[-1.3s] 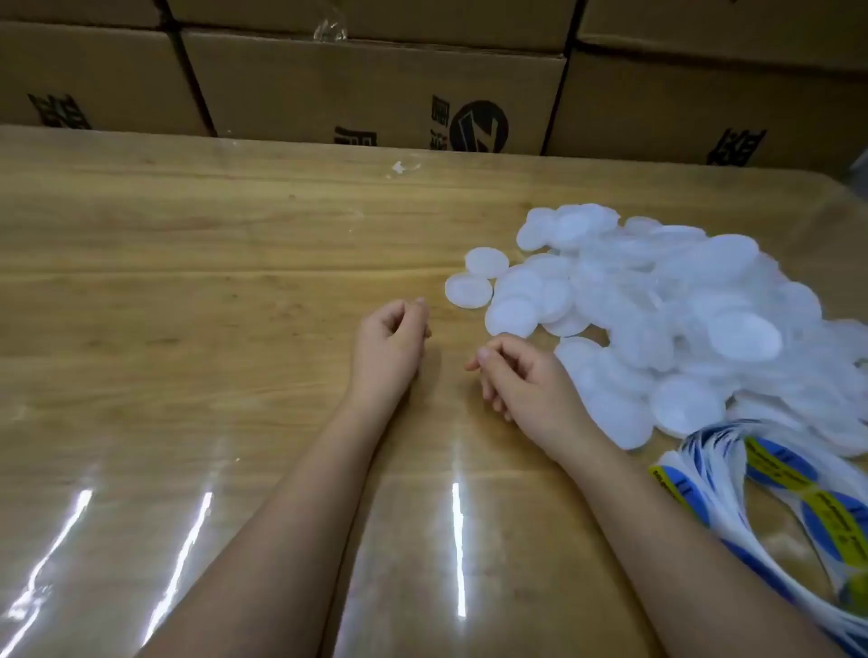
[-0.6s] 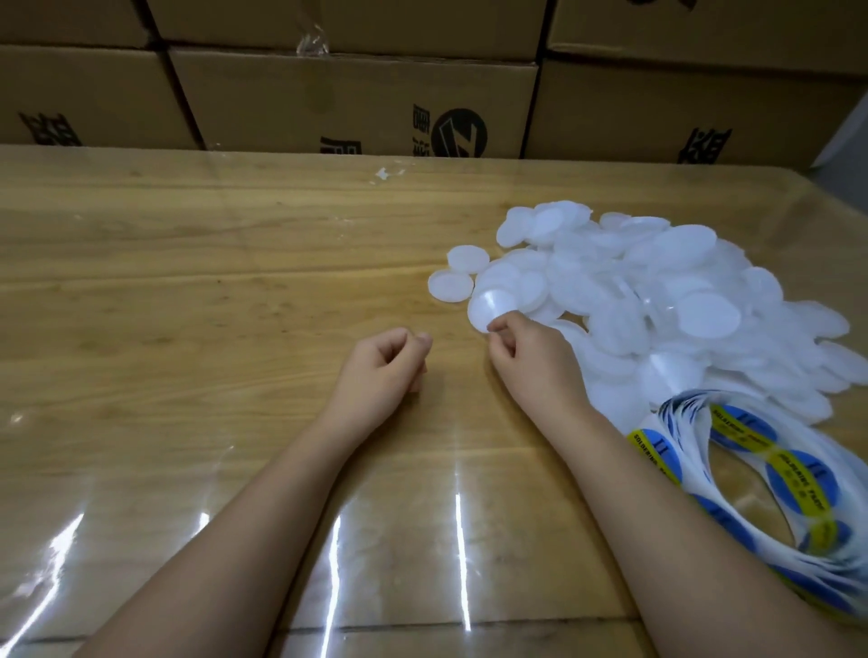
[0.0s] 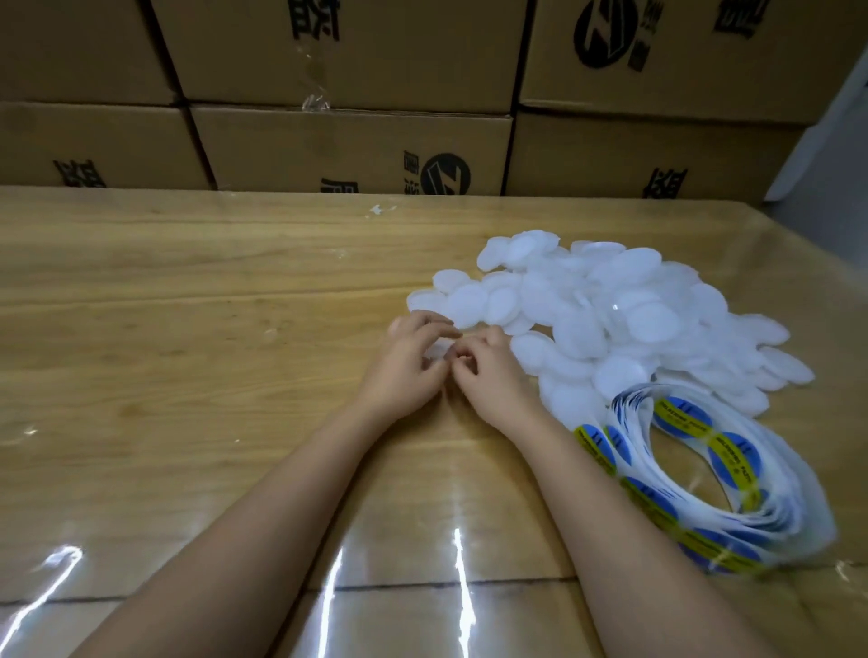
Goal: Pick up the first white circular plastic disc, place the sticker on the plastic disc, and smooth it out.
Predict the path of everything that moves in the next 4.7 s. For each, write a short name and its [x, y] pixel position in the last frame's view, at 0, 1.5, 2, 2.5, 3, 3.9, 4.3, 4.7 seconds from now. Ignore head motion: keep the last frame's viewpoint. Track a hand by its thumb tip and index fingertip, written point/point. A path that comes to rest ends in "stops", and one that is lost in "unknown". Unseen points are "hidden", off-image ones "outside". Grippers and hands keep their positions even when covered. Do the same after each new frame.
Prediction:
white circular plastic disc: [439, 350] [302, 296] [355, 299] [374, 326] [397, 345] [401, 353] [401, 351] [384, 342]
roll of blue and yellow stickers: [694, 475] [413, 297] [428, 271] stops
round blue and yellow sticker: hidden hidden [399, 308] [407, 354] [423, 328] [404, 323] [423, 319] [441, 315]
left hand: [443, 357]/[457, 336] [299, 296]/[305, 296] [353, 299]/[351, 306] [366, 335]/[382, 326] [397, 349]/[404, 346] [404, 343]/[410, 344] [403, 341]/[409, 342] [388, 331]/[390, 338]
right hand: [451, 353]/[447, 358] [441, 307]/[432, 304] [420, 307]/[415, 300] [429, 337]/[421, 337] [442, 317]/[439, 307] [416, 339]/[416, 331] [434, 328]/[429, 329] [466, 309]/[459, 305]

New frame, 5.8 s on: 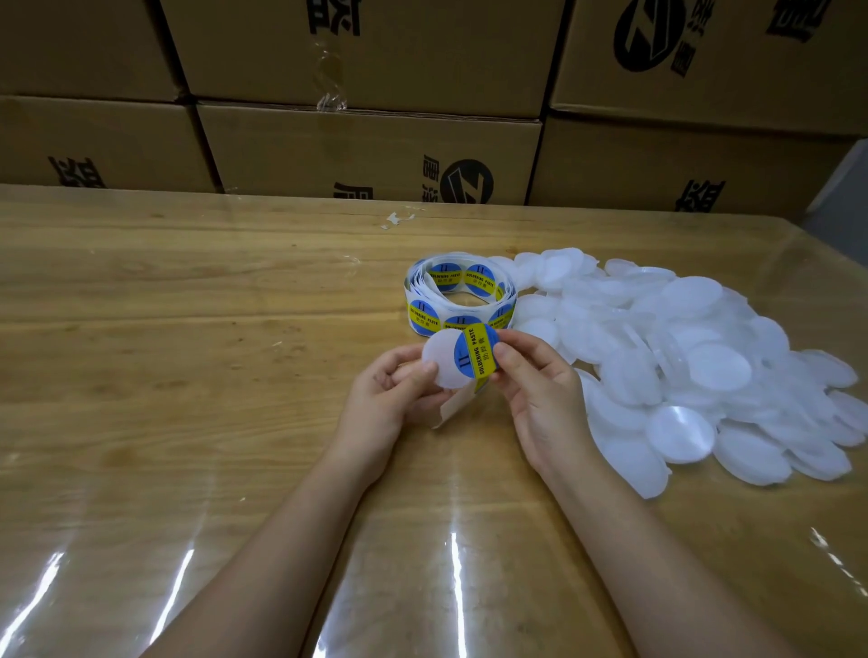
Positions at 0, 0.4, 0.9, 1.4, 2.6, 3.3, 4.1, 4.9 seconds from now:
white circular plastic disc: [449, 358] [457, 361] [457, 363] [452, 359] [461, 371] [447, 368] [443, 368] [439, 360]
round blue and yellow sticker: [477, 351] [464, 361] [460, 363] [453, 359] [463, 371] [447, 368] [443, 368] [439, 360]
left hand: [435, 365]/[438, 350] [441, 369]/[444, 356] [445, 370]/[446, 358] [438, 368]/[439, 355] [450, 376]/[449, 360] [428, 363]/[442, 352] [426, 355]/[442, 345] [421, 358]/[433, 343]
right hand: [495, 347]/[495, 334] [481, 355]/[481, 343] [478, 355]/[477, 343] [489, 347]/[478, 338] [446, 364]/[459, 328] [453, 361]/[444, 330] [447, 368]/[444, 333] [445, 376]/[449, 336]

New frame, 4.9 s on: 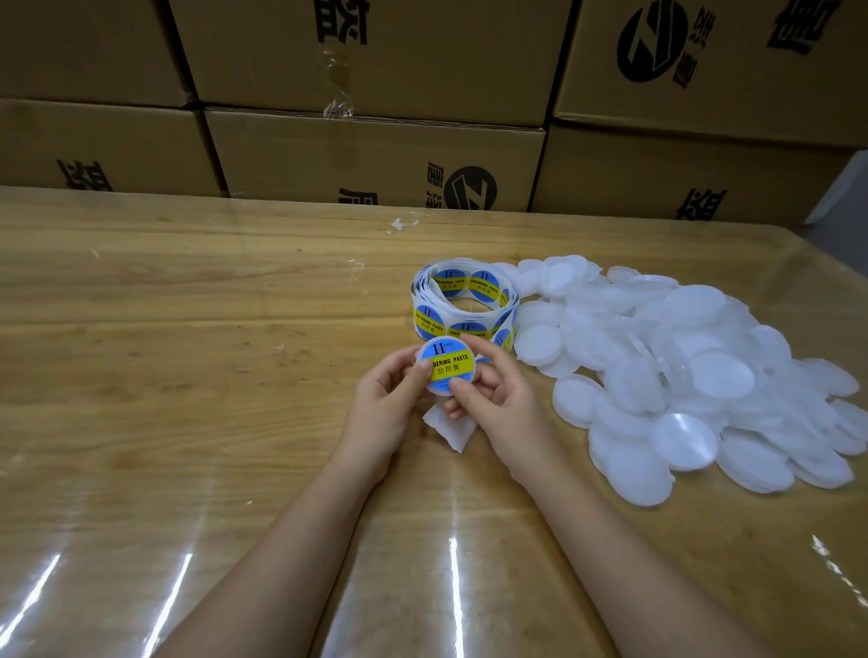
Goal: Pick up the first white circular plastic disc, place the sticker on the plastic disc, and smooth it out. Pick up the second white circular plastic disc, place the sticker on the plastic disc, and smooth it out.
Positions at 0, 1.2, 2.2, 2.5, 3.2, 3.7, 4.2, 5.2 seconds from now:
white circular plastic disc: [445, 366] [438, 377] [444, 375] [462, 365] [323, 352] [264, 335] [259, 327] [260, 328]
roll of blue and yellow stickers: [465, 301] [465, 301] [465, 301] [465, 301] [465, 301] [465, 301] [465, 301] [432, 307]
round blue and yellow sticker: [445, 366] [438, 377] [444, 375] [462, 365] [323, 351] [264, 334] [259, 326] [260, 326]
left hand: [427, 364]/[438, 349] [438, 370]/[439, 345] [438, 369]/[442, 344] [447, 386]/[436, 338] [318, 365]/[317, 350] [317, 362]/[293, 337] [312, 358]/[290, 343] [423, 333]/[424, 300]
right hand: [451, 382]/[455, 342] [443, 389]/[444, 349] [460, 369]/[451, 349] [475, 359]/[468, 339] [482, 363]/[473, 353] [488, 365]/[475, 357] [491, 366]/[476, 357] [502, 390]/[475, 378]

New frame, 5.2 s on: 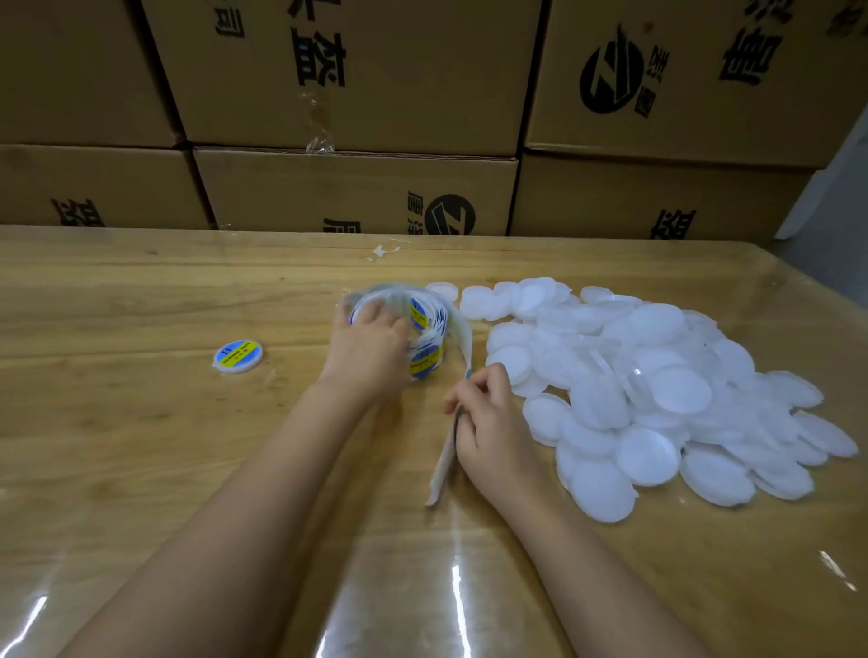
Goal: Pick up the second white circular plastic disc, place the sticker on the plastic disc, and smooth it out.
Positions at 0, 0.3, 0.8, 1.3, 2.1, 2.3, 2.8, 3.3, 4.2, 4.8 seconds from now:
white circular plastic disc: [509, 364] [509, 364] [509, 364] [509, 364] [485, 374] [485, 372] [483, 381] [450, 409] [397, 403] [387, 406]
roll of blue and yellow stickers: [400, 332] [391, 332] [368, 313] [435, 304] [429, 301] [427, 302] stops
round blue and yellow sticker: hidden [461, 426] [406, 534] [401, 499] [425, 394] [420, 393] [424, 405] [427, 381] [433, 433] [441, 424]
left hand: [397, 357]/[398, 325] [407, 344]/[409, 341] [383, 349]/[374, 311] [406, 354]/[422, 355] [389, 401]/[384, 390] [376, 391]/[380, 388] [388, 408]/[396, 404] [398, 402]/[409, 382] [388, 388]/[408, 394] [394, 396]/[379, 404]
right hand: [469, 411]/[443, 400] [485, 417]/[470, 412] [424, 495]/[432, 503] [421, 470]/[416, 475] [500, 409]/[491, 369] [482, 419]/[469, 370] [479, 416]/[472, 378] [473, 426]/[464, 423] [442, 430]/[439, 430] [453, 418]/[443, 416]

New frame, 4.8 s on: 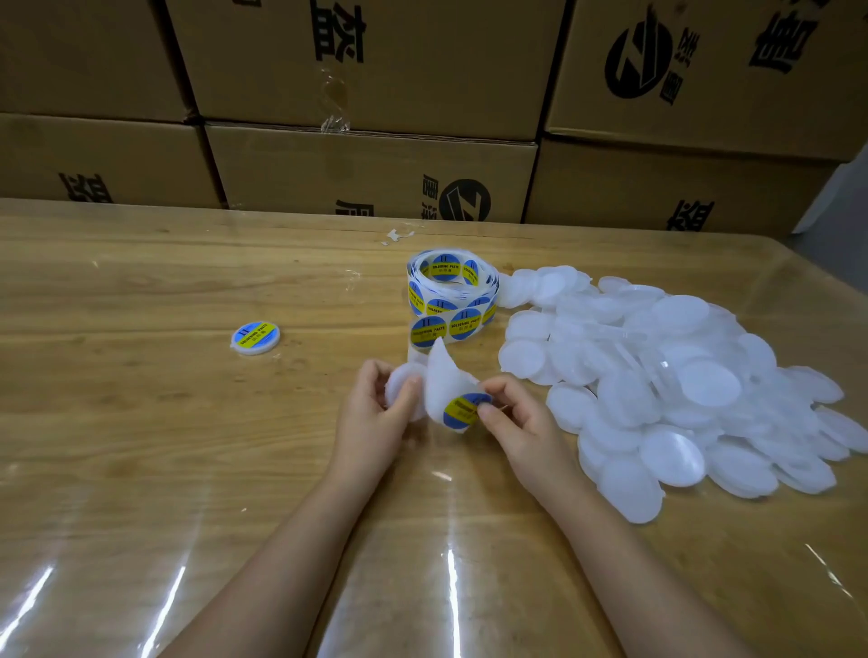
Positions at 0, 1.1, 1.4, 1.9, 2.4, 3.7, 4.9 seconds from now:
white circular plastic disc: [410, 391] hidden hidden hidden [334, 372] [461, 372] [474, 385]
round blue and yellow sticker: [467, 410] [457, 415] [444, 422] [442, 428] [500, 364] [480, 381] [476, 386]
left hand: [419, 381]/[404, 388] [445, 396]/[453, 393] [445, 395]/[452, 389] [439, 394]/[446, 392] [348, 353]/[334, 339] [452, 386]/[450, 357] [461, 398]/[470, 374]
right hand: [478, 404]/[468, 402] [471, 405]/[459, 375] [465, 410]/[443, 402] [465, 414]/[454, 411] [517, 370]/[518, 362] [498, 379]/[499, 375] [492, 380]/[495, 374]

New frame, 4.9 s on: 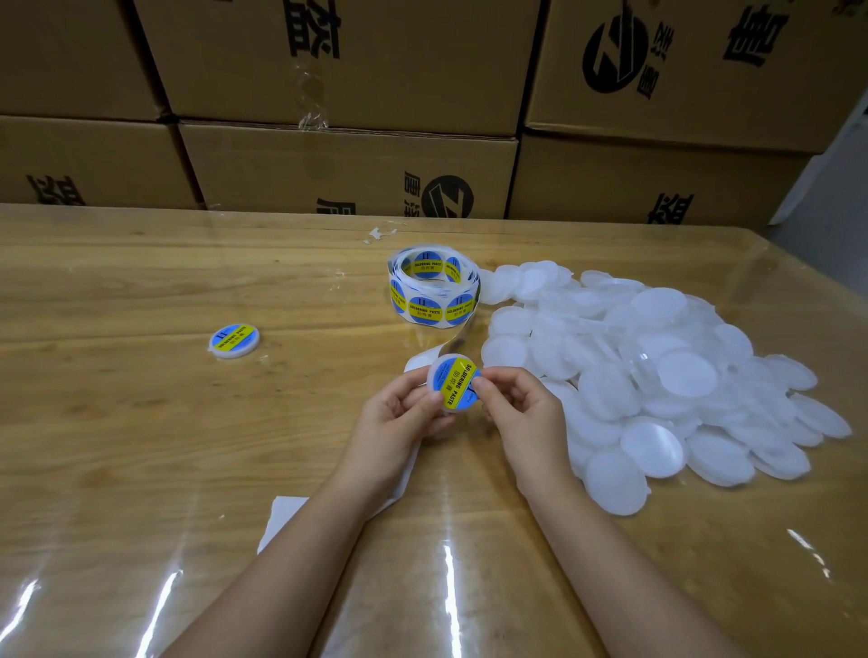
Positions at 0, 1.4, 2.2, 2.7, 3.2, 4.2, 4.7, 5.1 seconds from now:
white circular plastic disc: [454, 383] [449, 400] [463, 403] [445, 406] [438, 413] [439, 403] [450, 387] [454, 381]
round blue and yellow sticker: [457, 384] [451, 400] [463, 403] [445, 406] [438, 413] [439, 403] [450, 387] [454, 381]
left hand: [443, 396]/[451, 372] [435, 381]/[450, 378] [463, 412]/[464, 370] [433, 387]/[451, 375] [434, 379]/[450, 385] [430, 381]/[442, 369] [437, 382]/[449, 377] [451, 396]/[441, 353]
right hand: [473, 377]/[476, 371] [467, 389]/[456, 392] [476, 378]/[449, 394] [437, 416]/[436, 410] [457, 403]/[453, 432] [447, 402]/[440, 407] [451, 400]/[453, 353] [466, 386]/[461, 383]

